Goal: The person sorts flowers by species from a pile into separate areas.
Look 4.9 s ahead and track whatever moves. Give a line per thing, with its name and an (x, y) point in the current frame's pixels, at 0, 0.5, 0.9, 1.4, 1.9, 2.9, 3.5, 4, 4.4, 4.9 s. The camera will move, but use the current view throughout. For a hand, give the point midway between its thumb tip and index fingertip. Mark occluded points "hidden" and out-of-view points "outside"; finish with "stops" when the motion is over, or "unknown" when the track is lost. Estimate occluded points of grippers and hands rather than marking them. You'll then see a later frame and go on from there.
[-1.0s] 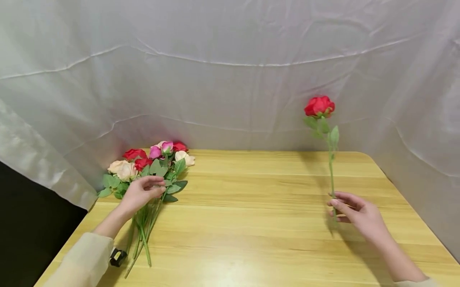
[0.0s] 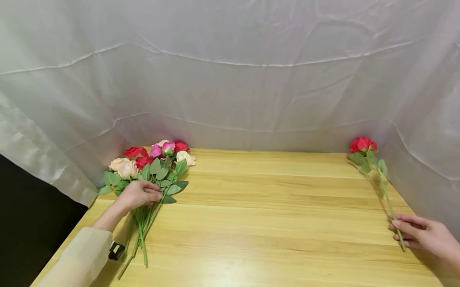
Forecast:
cream rose: (172, 176) (174, 178) (174, 177) (173, 175) (175, 169) (203, 153) (225, 150) (239, 153) (247, 156) (254, 160)
left hand: (162, 194) (166, 195) (166, 195) (166, 191) (170, 182) (207, 164) (231, 163) (244, 166) (252, 168) (258, 172)
right hand: (391, 218) (394, 218) (397, 217) (397, 217) (396, 203) (328, 166) (287, 169) (264, 179) (256, 186) (259, 190)

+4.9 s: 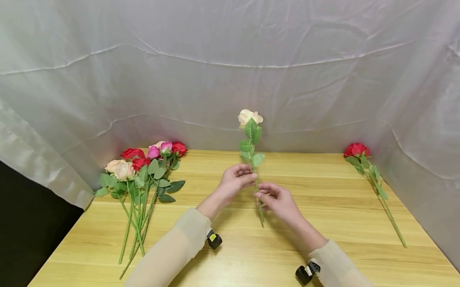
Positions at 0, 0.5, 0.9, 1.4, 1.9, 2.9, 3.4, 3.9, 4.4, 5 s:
cream rose: (252, 160) (259, 159) (275, 158) (299, 162) (310, 174) (302, 187) stops
left hand: (256, 172) (259, 171) (248, 170) (222, 168) (183, 170) (161, 178) (158, 186) (162, 190) stops
right hand: (258, 191) (263, 190) (277, 190) (301, 191) (314, 199) (313, 209) stops

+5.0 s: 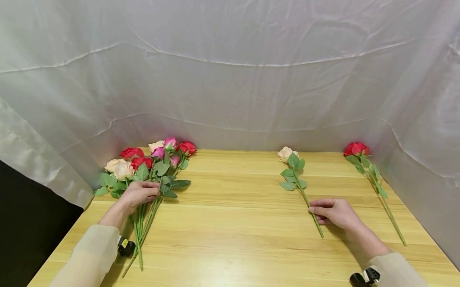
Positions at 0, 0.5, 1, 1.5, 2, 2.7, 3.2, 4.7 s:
long-stemmed magenta rosebud: (160, 183) (162, 181) (160, 178) (163, 174) (176, 165) (203, 165) (214, 166) (223, 182)
left hand: (161, 189) (160, 189) (159, 185) (164, 178) (178, 168) (204, 165) (215, 168) (203, 173)
right hand: (310, 207) (310, 207) (310, 207) (315, 188) (298, 172) (246, 180) (227, 188) (227, 200)

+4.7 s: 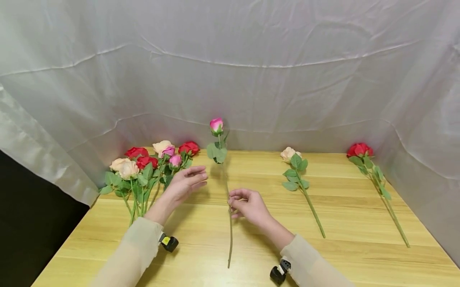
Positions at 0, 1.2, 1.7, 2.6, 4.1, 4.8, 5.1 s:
long-stemmed magenta rosebud: (226, 182) (231, 195) stops
pink rose with dark leaves: (167, 183) (167, 183) (167, 183) (167, 184) (178, 160) (215, 160) (220, 161)
left hand: (206, 172) (165, 189) (163, 196) (161, 197) (182, 167) (215, 164) (220, 165)
right hand: (230, 199) (235, 207) (235, 206) (234, 207) (245, 175) (226, 181) (224, 184)

